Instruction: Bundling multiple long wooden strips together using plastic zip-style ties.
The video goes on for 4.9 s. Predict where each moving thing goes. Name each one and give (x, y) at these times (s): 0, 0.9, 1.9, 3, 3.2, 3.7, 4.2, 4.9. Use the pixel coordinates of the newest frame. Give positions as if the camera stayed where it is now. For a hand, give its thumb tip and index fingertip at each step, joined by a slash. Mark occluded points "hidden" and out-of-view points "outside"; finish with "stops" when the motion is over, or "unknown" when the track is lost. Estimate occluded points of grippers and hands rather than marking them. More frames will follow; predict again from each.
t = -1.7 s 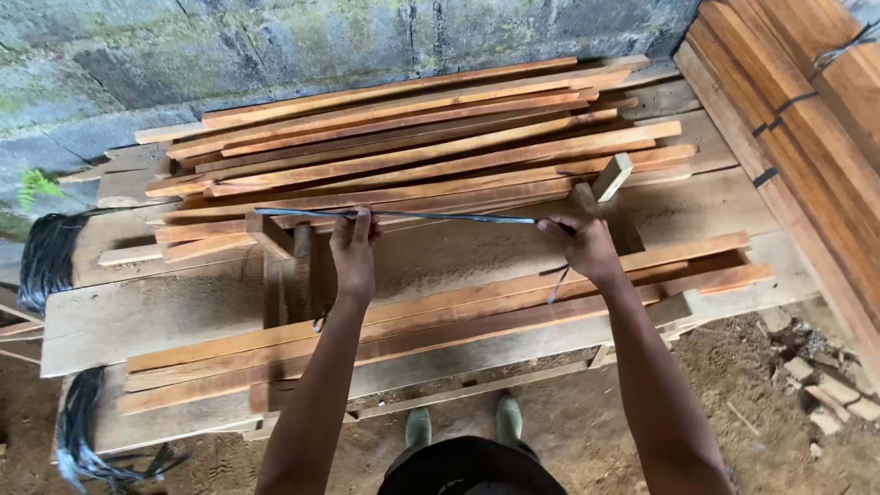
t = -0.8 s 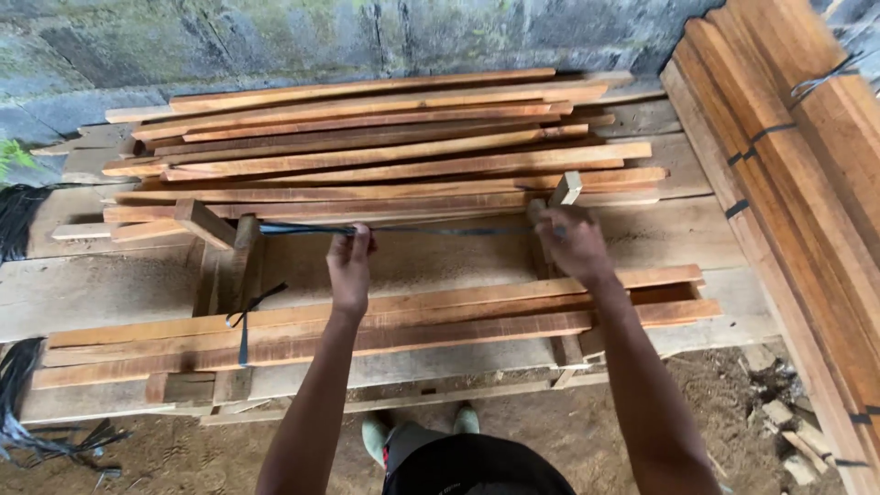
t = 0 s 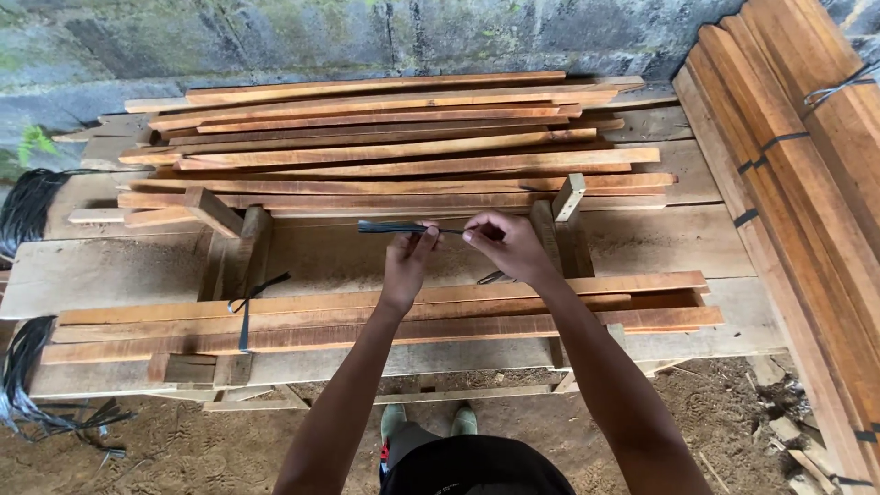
black plastic tie strap: (461, 232) (517, 221) (501, 271) (493, 292) (492, 322) (513, 281) (507, 291) (533, 312)
left hand: (430, 231)/(437, 227) (410, 243)/(414, 244) (461, 356)/(461, 349) (490, 350)/(484, 361) (488, 347)/(489, 358) (488, 358)/(486, 364) (494, 388)/(493, 390) (528, 325)/(527, 326)
right hand: (465, 237)/(466, 233) (550, 224)/(545, 218) (522, 264)/(517, 265) (503, 264)/(511, 263) (515, 260)/(515, 250) (517, 318)/(523, 294) (514, 342)/(513, 324) (523, 276)/(514, 281)

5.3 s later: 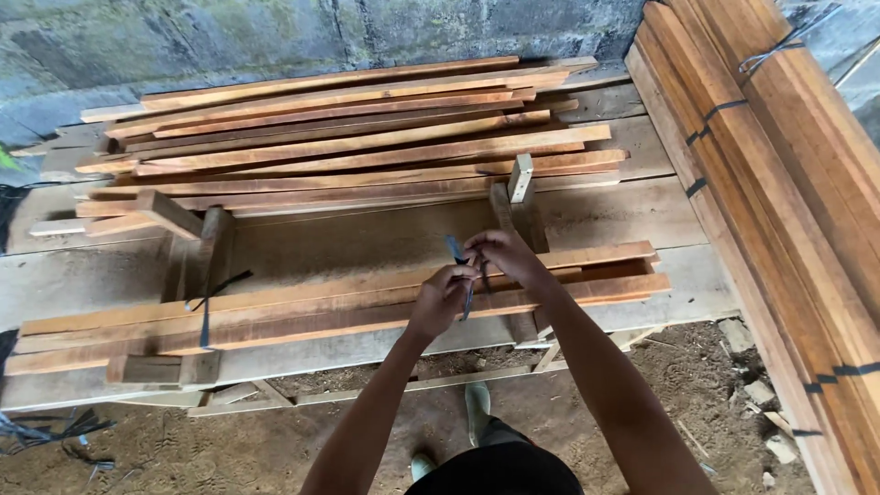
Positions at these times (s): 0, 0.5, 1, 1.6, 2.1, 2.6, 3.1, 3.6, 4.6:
black plastic tie strap: (469, 289) (466, 283) (472, 283) (494, 278) (483, 277) (481, 274) (481, 278) (488, 286) (480, 286)
left hand: (468, 285)/(473, 274) (461, 252)/(464, 250) (471, 259)/(473, 251) (474, 250)/(477, 245) (480, 252)/(484, 243) (483, 249)/(478, 242) (486, 252)/(484, 249) (498, 272)/(486, 259) (490, 259)/(492, 265)
right hand: (478, 247)/(467, 245) (484, 247)/(479, 245) (479, 252)/(480, 248) (482, 245)/(480, 243) (485, 252)/(483, 250) (495, 235)/(491, 229) (491, 250)/(484, 248) (500, 234)/(491, 236) (493, 253)/(490, 253)

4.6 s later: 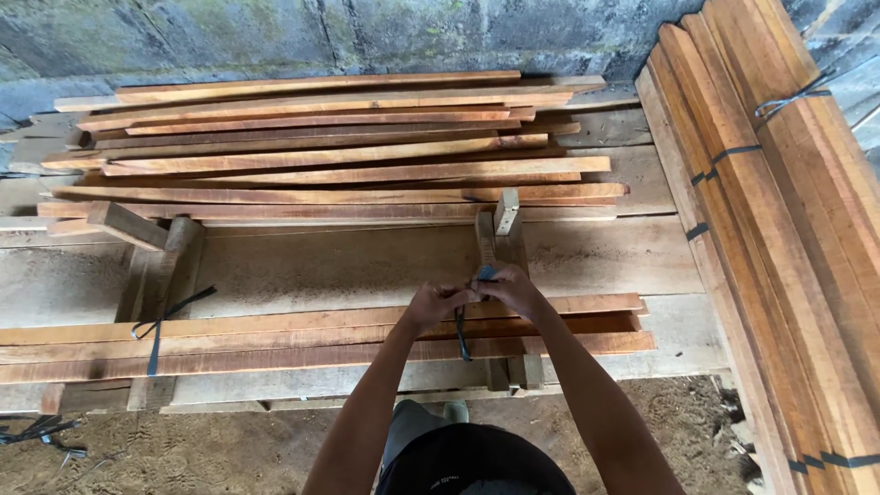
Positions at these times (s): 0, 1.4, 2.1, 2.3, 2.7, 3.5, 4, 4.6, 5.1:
black plastic tie strap: (459, 322) (464, 310) (469, 304) (469, 306) (466, 299) (468, 305) (468, 302) (467, 311) (473, 308)
left hand: (471, 294)/(474, 300) (454, 277)/(454, 277) (460, 285)/(463, 278) (462, 285)/(463, 279) (462, 284)/(462, 274) (457, 276)/(455, 272) (459, 277)/(460, 273) (458, 283)/(463, 285) (462, 297)/(466, 297)
right hand: (477, 286)/(473, 286) (480, 255)/(478, 271) (476, 262)/(474, 270) (474, 263)/(472, 270) (476, 274)/(470, 268) (473, 261)/(476, 268) (472, 270)/(477, 273) (468, 273)/(474, 278) (469, 264)/(480, 270)

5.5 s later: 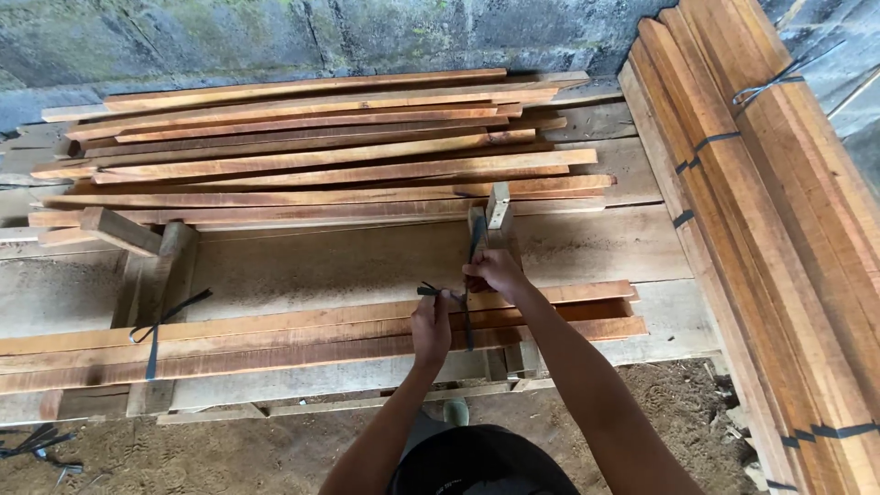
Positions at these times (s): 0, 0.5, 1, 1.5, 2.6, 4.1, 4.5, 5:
left hand: (445, 292)/(451, 294) (452, 287)/(465, 300) (461, 301)/(468, 317) (467, 306)/(472, 320) (470, 323)/(470, 328) (469, 320)/(468, 340) (465, 315)/(471, 331) (468, 321)/(469, 338)
right hand: (464, 266)/(472, 272) (466, 248)/(478, 257) (457, 243)/(467, 261) (439, 254)/(457, 267) (434, 254)/(452, 269) (431, 267)/(451, 280) (437, 278)/(454, 288) (441, 261)/(458, 276)

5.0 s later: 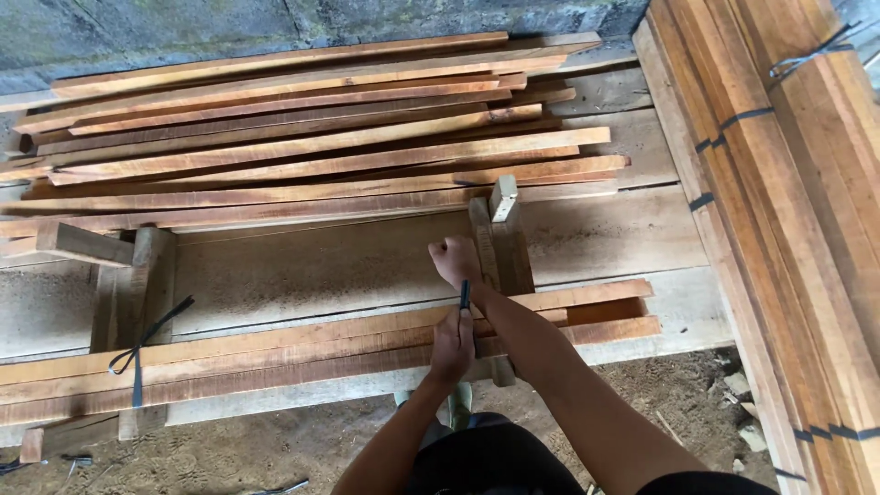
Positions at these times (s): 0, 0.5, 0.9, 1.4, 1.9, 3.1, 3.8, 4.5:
black plastic tie strap: (465, 298) (453, 298) (457, 300) (467, 303) (451, 297) (466, 316) (472, 321) (472, 310)
left hand: (466, 311)/(467, 327) (455, 307)/(467, 318) (458, 312)/(465, 321) (469, 318)/(468, 332) (453, 307)/(463, 321) (447, 267)/(439, 284) (453, 276)/(449, 296) (461, 284)/(465, 291)
right hand: (435, 244)/(454, 259) (428, 256)/(446, 268) (428, 255)/(444, 266) (430, 245)/(450, 260) (422, 257)/(440, 267) (475, 298)/(483, 298) (478, 328)/(475, 320) (489, 288)/(489, 294)

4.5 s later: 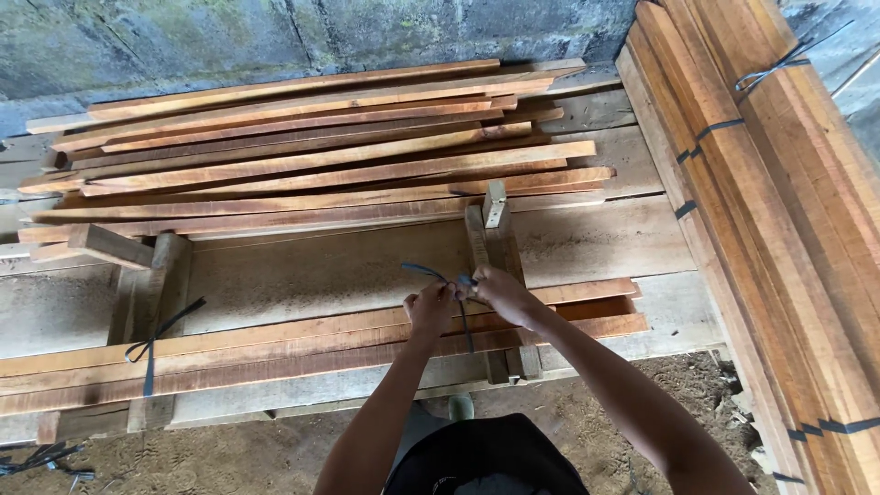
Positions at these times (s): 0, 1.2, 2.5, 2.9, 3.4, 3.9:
left hand: (452, 285)/(456, 292) (453, 294)/(454, 290) (453, 300)/(434, 293) (453, 301)/(435, 292) (455, 302)/(434, 291) (457, 299)/(440, 297)
right hand: (477, 285)/(477, 291) (440, 265)/(455, 255) (471, 307)/(457, 286) (472, 319)/(457, 301) (464, 304)/(471, 297) (465, 306)/(469, 298)

